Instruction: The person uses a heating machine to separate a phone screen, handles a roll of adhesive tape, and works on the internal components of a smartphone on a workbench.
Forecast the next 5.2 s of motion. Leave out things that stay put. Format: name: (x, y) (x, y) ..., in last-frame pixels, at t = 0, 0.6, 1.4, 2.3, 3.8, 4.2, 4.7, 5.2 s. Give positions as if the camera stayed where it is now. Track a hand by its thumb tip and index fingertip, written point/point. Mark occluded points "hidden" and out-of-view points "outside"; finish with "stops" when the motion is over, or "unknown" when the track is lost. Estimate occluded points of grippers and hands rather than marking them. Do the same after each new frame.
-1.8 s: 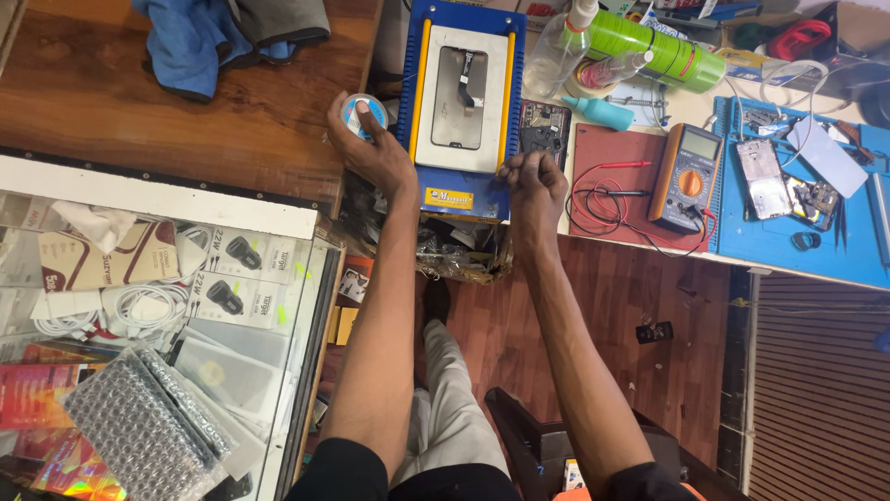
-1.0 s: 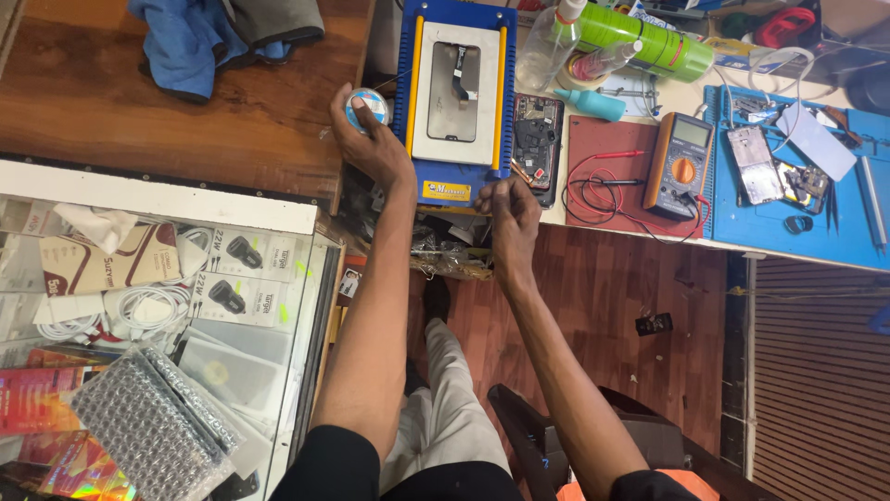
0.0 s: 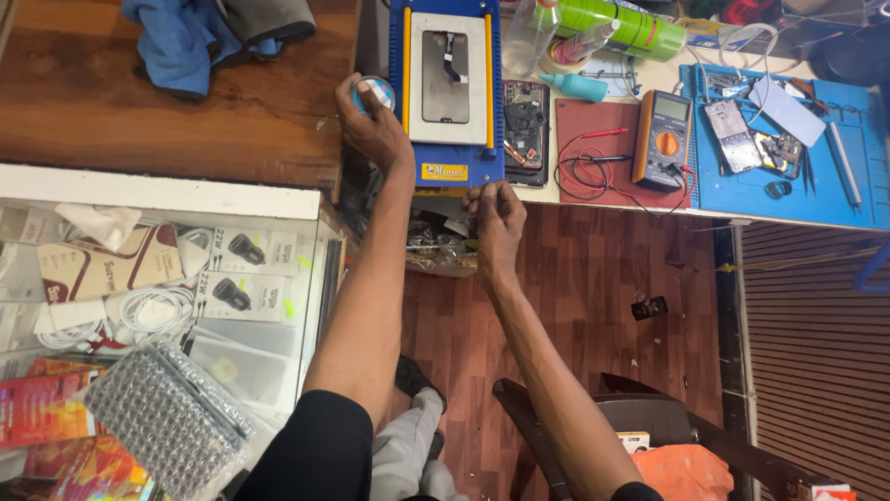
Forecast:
small clear spool with blue label: (373, 96) (381, 91) (375, 96) (353, 96) (357, 79) (360, 78) (362, 80) (529, 75)
left hand: (360, 81)/(361, 78) (368, 74)/(372, 75) (367, 79)/(370, 82) (336, 83)/(334, 80) (351, 61)/(350, 68) (353, 62)/(347, 64) (354, 59)/(350, 67) (556, 33)/(541, 9)
right hand: (488, 182)/(475, 199) (495, 194)/(481, 210) (496, 208)/(484, 223) (499, 199)/(485, 212) (648, 42)/(633, 53) (710, 47)/(691, 56) outside outside

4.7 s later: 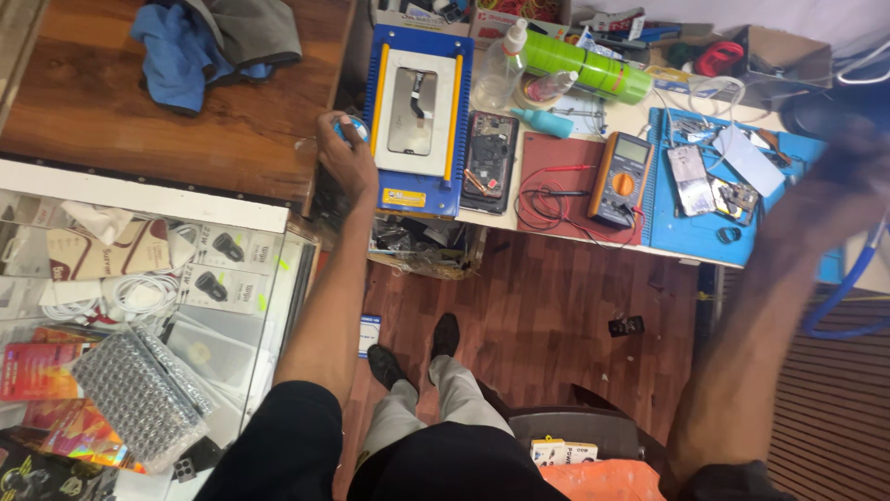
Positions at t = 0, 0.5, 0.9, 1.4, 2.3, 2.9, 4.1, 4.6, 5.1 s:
small clear spool with blue label: (350, 129) (492, 152) (493, 117) (475, 119) (402, 103) (358, 93) (363, 179) (359, 207) hidden
left hand: (342, 113)/(341, 117) (516, 121)/(507, 93) (530, 114)/(514, 112) (501, 110)/(488, 111) (484, 89)/(476, 78) (364, 58)/(352, 70) (374, 147)/(365, 161) (382, 194)/(365, 194) (388, 197)/(374, 185)
right hand: (860, 149)/(858, 134) (673, 88)/(589, 81) (578, 78)/(520, 88) (579, 39)/(519, 64) (525, 47)/(483, 56) (504, 101)/(503, 84) (469, 181)/(469, 172) (447, 251)/(460, 231) (440, 242)/(455, 229)

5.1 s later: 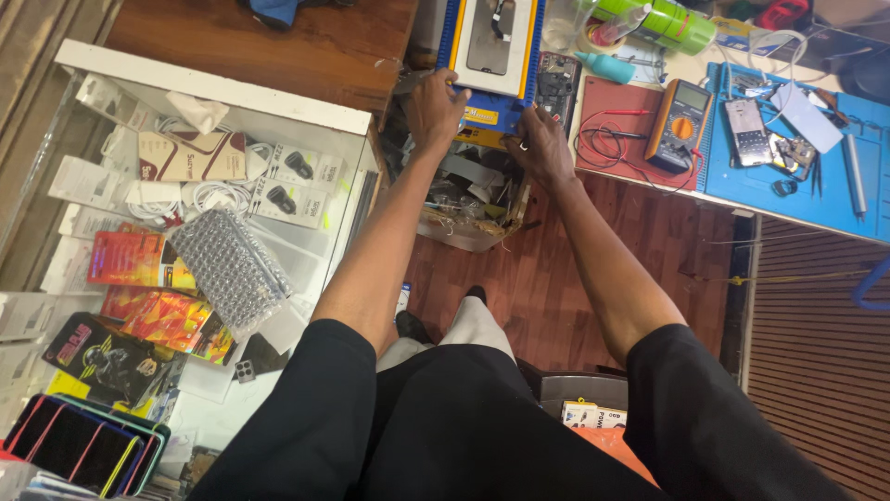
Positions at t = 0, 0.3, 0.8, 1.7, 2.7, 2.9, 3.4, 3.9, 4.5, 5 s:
small clear spool with blue label: hidden hidden hidden (420, 49) (432, 81) hidden hidden hidden hidden hidden
left hand: (466, 92)/(454, 81) (462, 79)/(451, 65) (481, 58)/(470, 44) (427, 21)/(425, 20) (447, 62)/(440, 46) (456, 70)/(449, 48) (459, 76)/(450, 49) (457, 46)/(456, 18) (475, 39)/(471, 21) (476, 39)/(475, 18)
right hand: (507, 142)/(524, 125) (510, 139)/(528, 123) (514, 57)/(524, 45) (504, 69)/(503, 66) (461, 52)/(506, 18) (463, 56)/(505, 9) (479, 69)/(495, 30) (521, 66)/(514, 16) (507, 52)/(521, 30) (500, 48)/(513, 31)

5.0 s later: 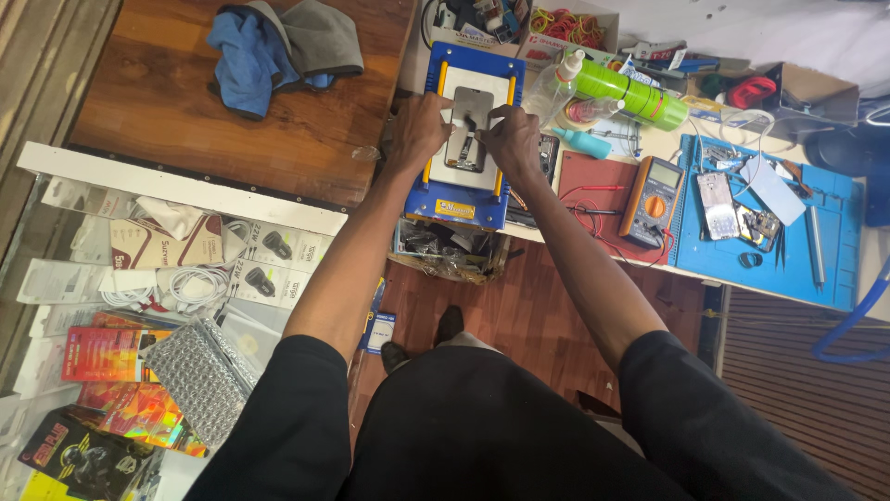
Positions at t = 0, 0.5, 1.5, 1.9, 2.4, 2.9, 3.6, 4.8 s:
small clear spool with blue label: hidden hidden (413, 157) (417, 122) (434, 133) (450, 157) (431, 145) (379, 35)
phone screen with flex cable: (469, 129) (482, 113) stops
left hand: (454, 127)/(453, 103) (454, 116)/(440, 108) (427, 119)/(431, 141) (430, 81)/(436, 104) (440, 88)/(451, 115) (484, 124)/(475, 141) (449, 127)/(461, 127) (375, 16)/(377, 3)
right hand: (480, 132)/(494, 115) (494, 197)/(508, 171) (459, 206)/(490, 141) (500, 171)/(491, 165) (606, 158)/(601, 142) (506, 160)/(539, 93) (581, 119)/(576, 112) (568, 128)/(562, 143)

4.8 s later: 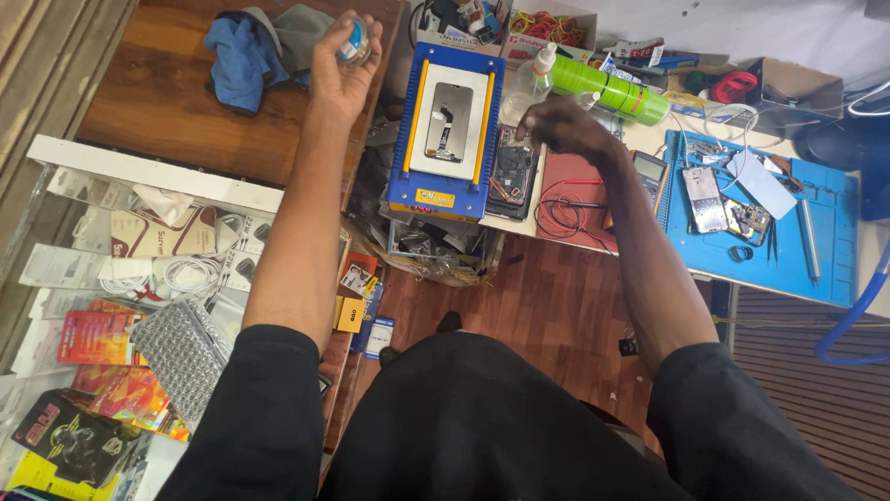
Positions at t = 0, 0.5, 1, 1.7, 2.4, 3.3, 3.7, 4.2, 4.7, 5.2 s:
small clear spool with blue label: (353, 43) (358, 66) (394, 77) (397, 109) (449, 98) (482, 35) (504, 25) (502, 12) outside outside
left hand: (348, 25)/(351, 15) (364, 50)/(351, 37) (399, 71)/(398, 54) (412, 120)/(412, 68) (460, 108)/(461, 74) (491, 24)/(489, 7) (511, 21)/outside (520, 19)/outside (542, 1)/outside outside
right hand: (528, 122)/(525, 137) (589, 73)/(584, 89) (484, 129)/(492, 68) (444, 86)/(441, 94) outside/(506, 5) (556, 29)/(541, 40) (557, 8)/(543, 9) (554, 11)/outside (553, 12)/outside outside

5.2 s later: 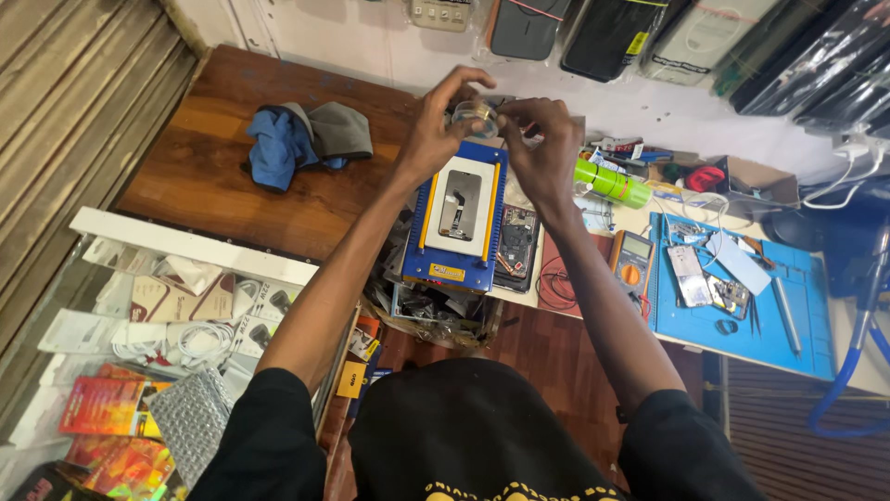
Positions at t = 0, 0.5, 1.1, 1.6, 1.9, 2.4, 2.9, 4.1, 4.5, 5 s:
small clear spool with blue label: (476, 120) (444, 157) (442, 144) (446, 148) (449, 145) (447, 154) (440, 156) (432, 169) (427, 167) (422, 170)
left hand: (488, 129)/(489, 96) (457, 163)/(453, 145) (451, 146)/(447, 125) (458, 155)/(458, 122) (460, 156)/(455, 132) (454, 165)/(450, 143) (447, 168)/(446, 145) (438, 159)/(442, 138) (434, 164)/(439, 143) (442, 184)/(433, 143)
right hand: (502, 120)/(504, 109) (476, 167)/(478, 155) (482, 157)/(479, 149) (478, 153)/(480, 146) (482, 154)/(483, 144) (476, 163)/(476, 156) (470, 170)/(471, 161) (488, 166)/(484, 167) (490, 179)/(483, 176) (511, 177)/(504, 179)

